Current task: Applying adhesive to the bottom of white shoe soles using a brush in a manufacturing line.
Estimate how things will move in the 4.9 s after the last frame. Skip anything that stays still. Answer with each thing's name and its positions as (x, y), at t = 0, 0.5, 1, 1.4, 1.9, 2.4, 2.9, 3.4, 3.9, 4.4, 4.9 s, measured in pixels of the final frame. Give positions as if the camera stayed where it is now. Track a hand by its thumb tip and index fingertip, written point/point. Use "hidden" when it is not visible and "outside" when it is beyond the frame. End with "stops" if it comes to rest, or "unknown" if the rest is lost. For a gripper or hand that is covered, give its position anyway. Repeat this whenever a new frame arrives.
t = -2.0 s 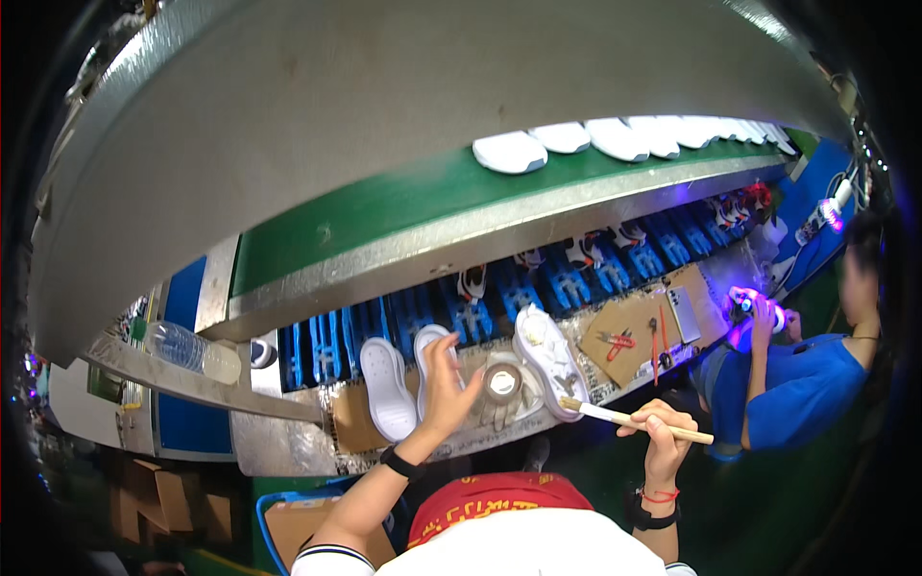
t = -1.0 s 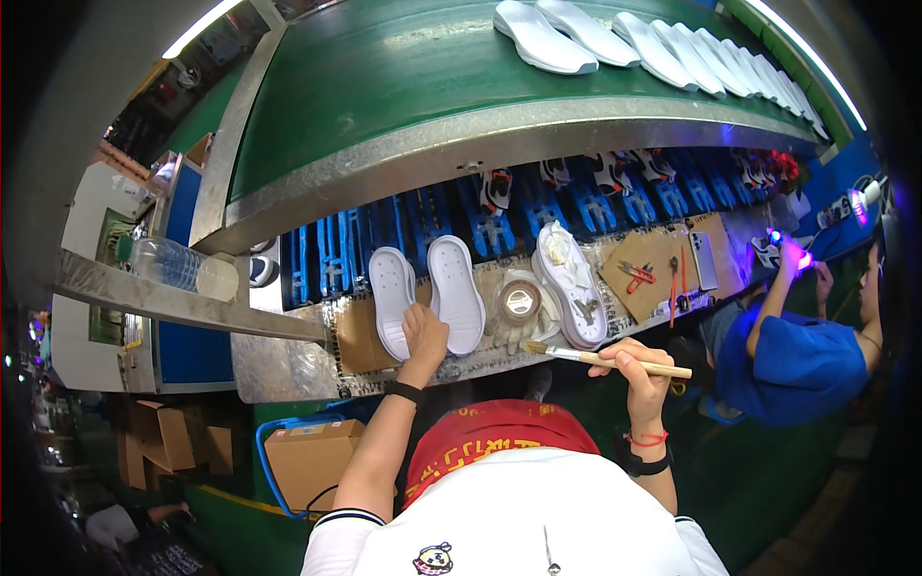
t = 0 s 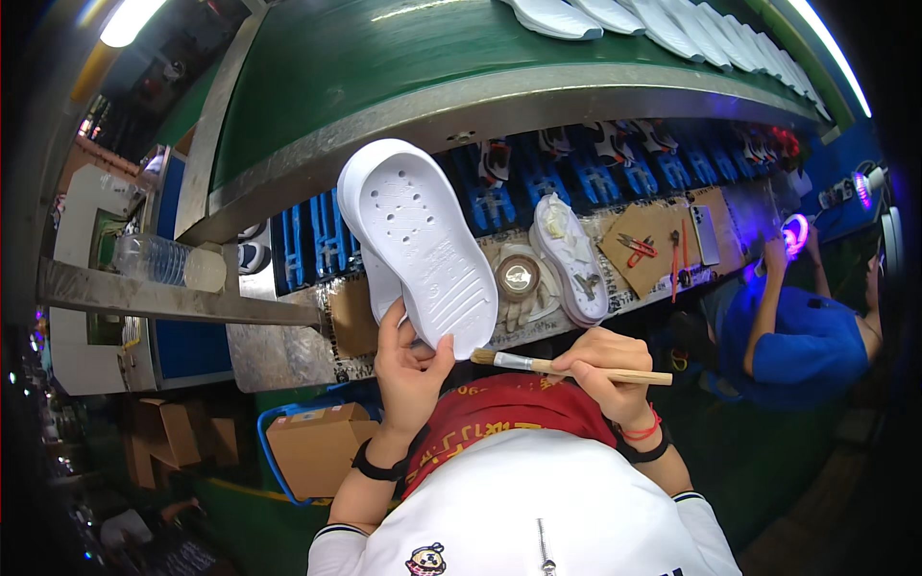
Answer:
wooden-handled glue brush: (572, 369) (579, 362) (581, 356) (588, 347) (652, 332) (620, 340) (593, 340) (582, 355) (574, 353) (586, 350) (595, 349)
white shoe sole: (422, 248) (427, 247) (432, 243) (444, 232) (500, 1) stops
white shoe sole: (380, 288) (380, 288) (380, 288) (380, 288) (380, 288) (391, 283) (391, 284) (389, 258) (414, 238) (427, 238) (437, 237)
left hand: (449, 340)/(407, 293) (451, 343)/(410, 296) (451, 342)/(411, 294) (461, 331)/(421, 284) (493, 47)/(460, 41) (390, 319)/(370, 317) (373, 313)/(364, 310) (425, 334)/(390, 294) (443, 330)/(404, 285) (450, 331)/(412, 286) (455, 332)/(418, 286)
right hand: (577, 365)/(562, 363) (575, 354)/(560, 358) (583, 348)/(570, 350) (584, 345)/(573, 346) (676, 334)/(653, 324) (633, 334)/(615, 331) (605, 332)/(588, 332) (594, 350)/(579, 348) (577, 349)/(562, 350) (585, 343)/(571, 345) (596, 344)/(582, 343)

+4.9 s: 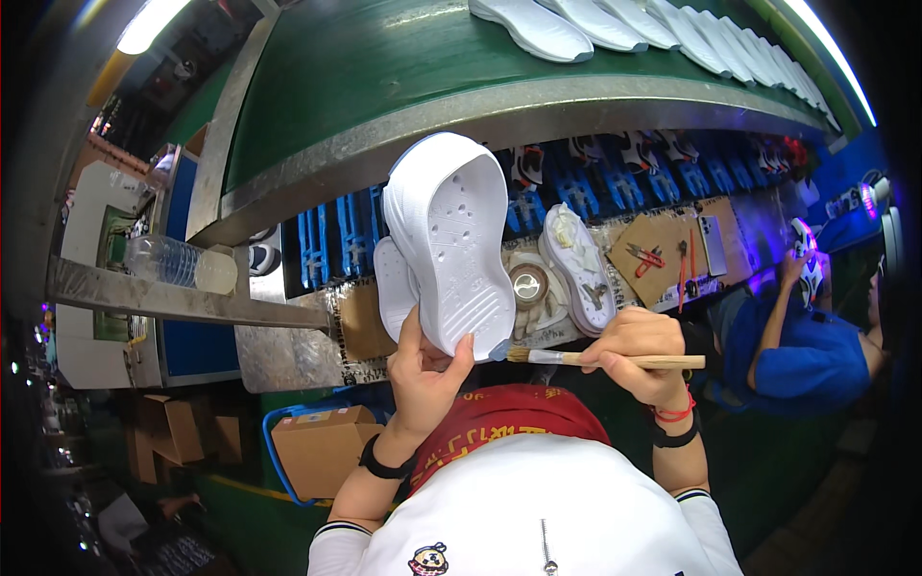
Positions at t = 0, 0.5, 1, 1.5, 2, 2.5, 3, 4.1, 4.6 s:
wooden-handled glue brush: (605, 359) (602, 354) (683, 332) (572, 296) (557, 291) (561, 294) (582, 352) (593, 341) (649, 328)
white shoe sole: (452, 245) (461, 233) (502, 35) (492, 19) stops
white shoe sole: (455, 284) (455, 284) (455, 284) (455, 284) (452, 278) (431, 278) (439, 239) (449, 238) (471, 172)
left hand: (467, 338)/(432, 293) (473, 329)/(440, 284) (496, 83)/(473, 76) (448, 329)/(430, 312) (432, 325)/(420, 306) (449, 340)/(439, 309) (468, 323)/(447, 287) (476, 323)/(455, 290) (488, 277)/(457, 232)
right hand: (606, 354)/(592, 353) (601, 351)/(590, 349) (710, 336)/(689, 324) (573, 297)/(566, 293) (551, 291)/(548, 289) (564, 293)/(558, 290) (590, 342)/(576, 339) (589, 341)/(578, 342) (669, 327)/(649, 322)

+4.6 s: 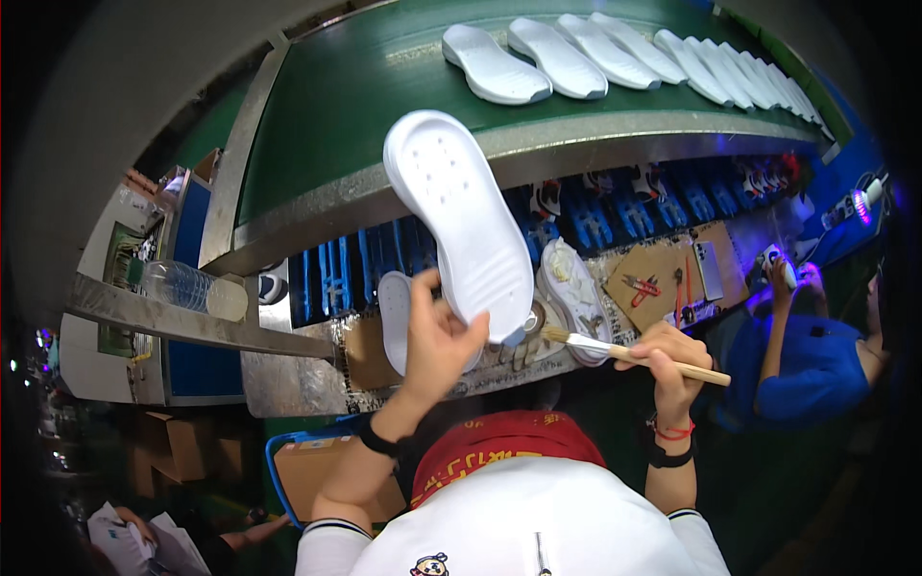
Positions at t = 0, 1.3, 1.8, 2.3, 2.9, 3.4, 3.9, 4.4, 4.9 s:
wooden-handled glue brush: (635, 356) (576, 382) (561, 387) (567, 386) (576, 381) (616, 362) (586, 341) (553, 322) (570, 327)
white shoe sole: (460, 223) (446, 87) stops
white shoe sole: (395, 317) (387, 309) (415, 290) (426, 293) (430, 293) (379, 100) (398, 96) stops
white shoe sole: (457, 300) (457, 300) (457, 300) (457, 300) (457, 300) (457, 300) (457, 300) (453, 321) (400, 299)
left hand: (484, 312)/(455, 270) (424, 368)/(406, 336) (447, 372)/(424, 340) (455, 374)/(433, 345) (456, 375)/(439, 344) (373, 137)/(392, 134) (454, 365)/(438, 354) (443, 367)/(443, 352) (445, 367)/(432, 340)
right hand: (654, 354)/(635, 350) (586, 374)/(570, 376) (555, 382)/(544, 383) (566, 378)/(553, 382) (572, 378)/(558, 378) (639, 358)/(618, 355) (580, 336)/(570, 336) (544, 325)/(543, 320) (573, 324)/(565, 323)

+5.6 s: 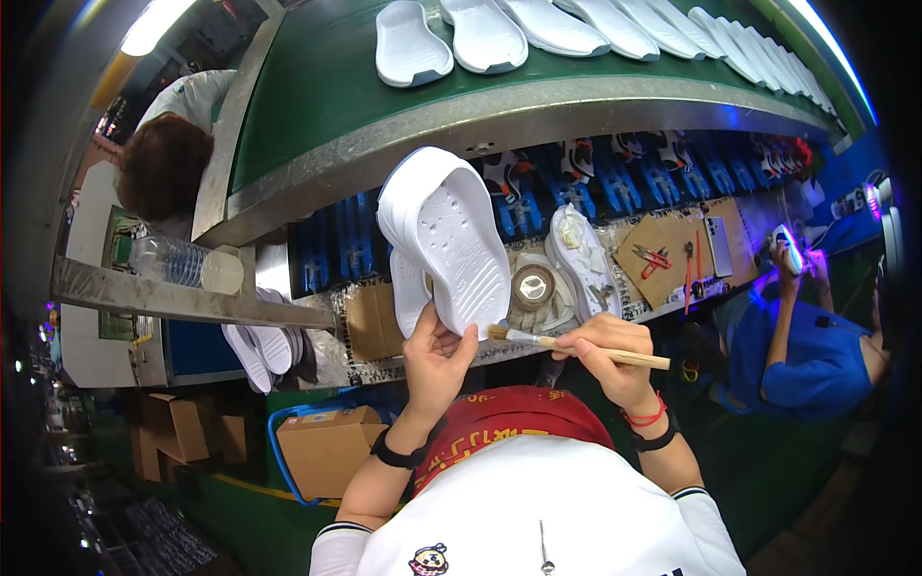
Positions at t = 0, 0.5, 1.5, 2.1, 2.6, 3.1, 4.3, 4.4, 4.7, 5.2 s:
wooden-handled glue brush: (579, 347) (589, 343) (608, 331) (646, 339) (622, 339) (607, 339) (591, 349) stops
white shoe sole: (448, 242) (454, 242) (454, 218) (382, 60) (405, 45) stops
white shoe sole: (408, 292) (408, 292) (408, 292) (408, 292) (408, 292) (420, 292) (442, 242) stops
left hand: (473, 328)/(457, 296) (474, 330)/(456, 294) (470, 310)/(448, 271) (361, 74)/(368, 77) (402, 307)/(388, 298) (406, 335)/(405, 320) (462, 335)/(441, 304) unknown
right hand: (580, 342)/(568, 340) (588, 337)/(576, 338) (613, 328)/(598, 326) (657, 335)/(642, 331) (629, 335)/(614, 333) (615, 330)/(598, 333) (589, 348)/(574, 351) stops

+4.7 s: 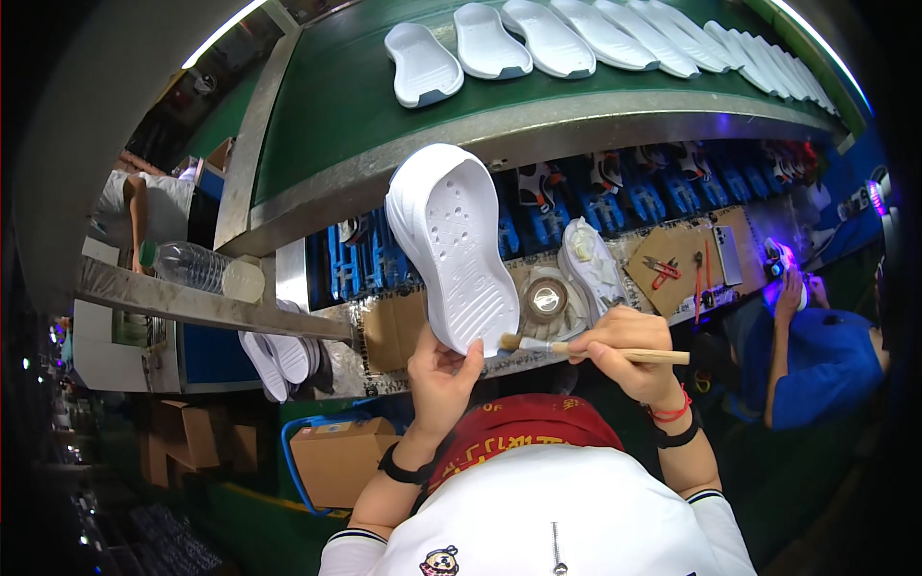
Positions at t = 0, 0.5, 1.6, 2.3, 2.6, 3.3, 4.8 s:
wooden-handled glue brush: (594, 350) (597, 349) (639, 344) (603, 350) (576, 357) (595, 356) (596, 345)
white shoe sole: (455, 249) (454, 251) (386, 102) (399, 81) stops
white shoe sole: (291, 357) (291, 357) (291, 357) (291, 357) (280, 350) (331, 397) (433, 277)
white shoe sole: hidden hidden hidden (318, 342) (315, 344) (359, 377) (457, 291)
left hand: (479, 343)/(460, 314) (476, 343)/(460, 317) (350, 96)/(352, 94) (302, 410)/(318, 406) (290, 370)/(307, 370) (364, 427)/(362, 416) (468, 352)/(440, 308)
right hand: (598, 345)/(585, 349) (599, 348)/(585, 350) (658, 339)/(637, 339) (612, 337)/(594, 341) (587, 347)/(572, 352) (581, 348)/(568, 353) (609, 338)/(591, 340)

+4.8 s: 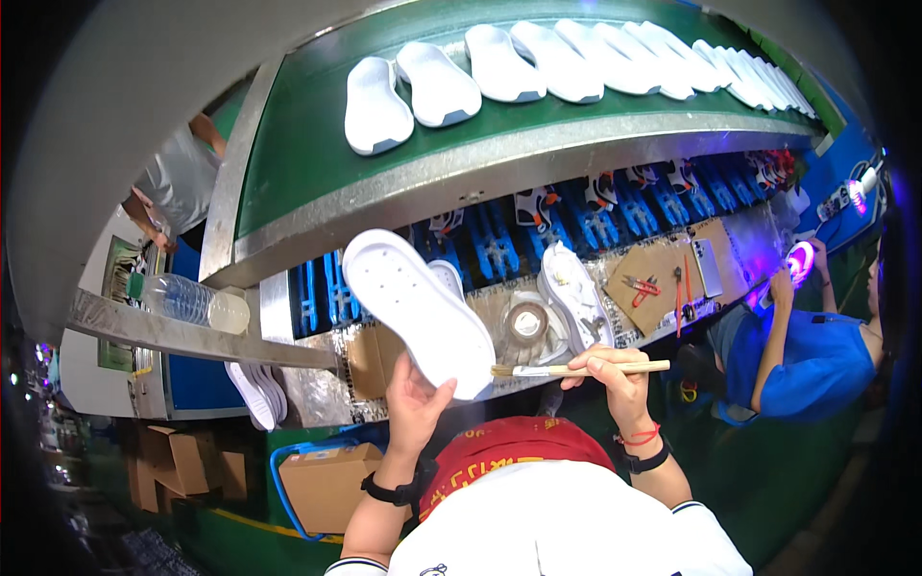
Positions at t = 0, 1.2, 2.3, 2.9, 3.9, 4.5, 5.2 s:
wooden-handled glue brush: (579, 370) (562, 384) (608, 362) (570, 371) (562, 374) (577, 366) (561, 365)
white shoe sole: (419, 312) (421, 297) (322, 148) hidden (341, 116) stops
stack of white shoe soles: (255, 395) (255, 395) (255, 395) (255, 395) (288, 412) (345, 356) (343, 360)
left hand: (454, 381)/(425, 339) (447, 378)/(412, 334) (297, 158)/(307, 158) (281, 393)/(275, 397) (312, 448)/(317, 441) (362, 390)/(355, 385) (339, 403)/(341, 402)
right hand: (591, 363)/(574, 365) (558, 378)/(547, 382) (628, 357)/(607, 357) (582, 362)/(565, 367) (546, 370)/(532, 373) (573, 360)/(558, 368) (556, 357)/(542, 362)

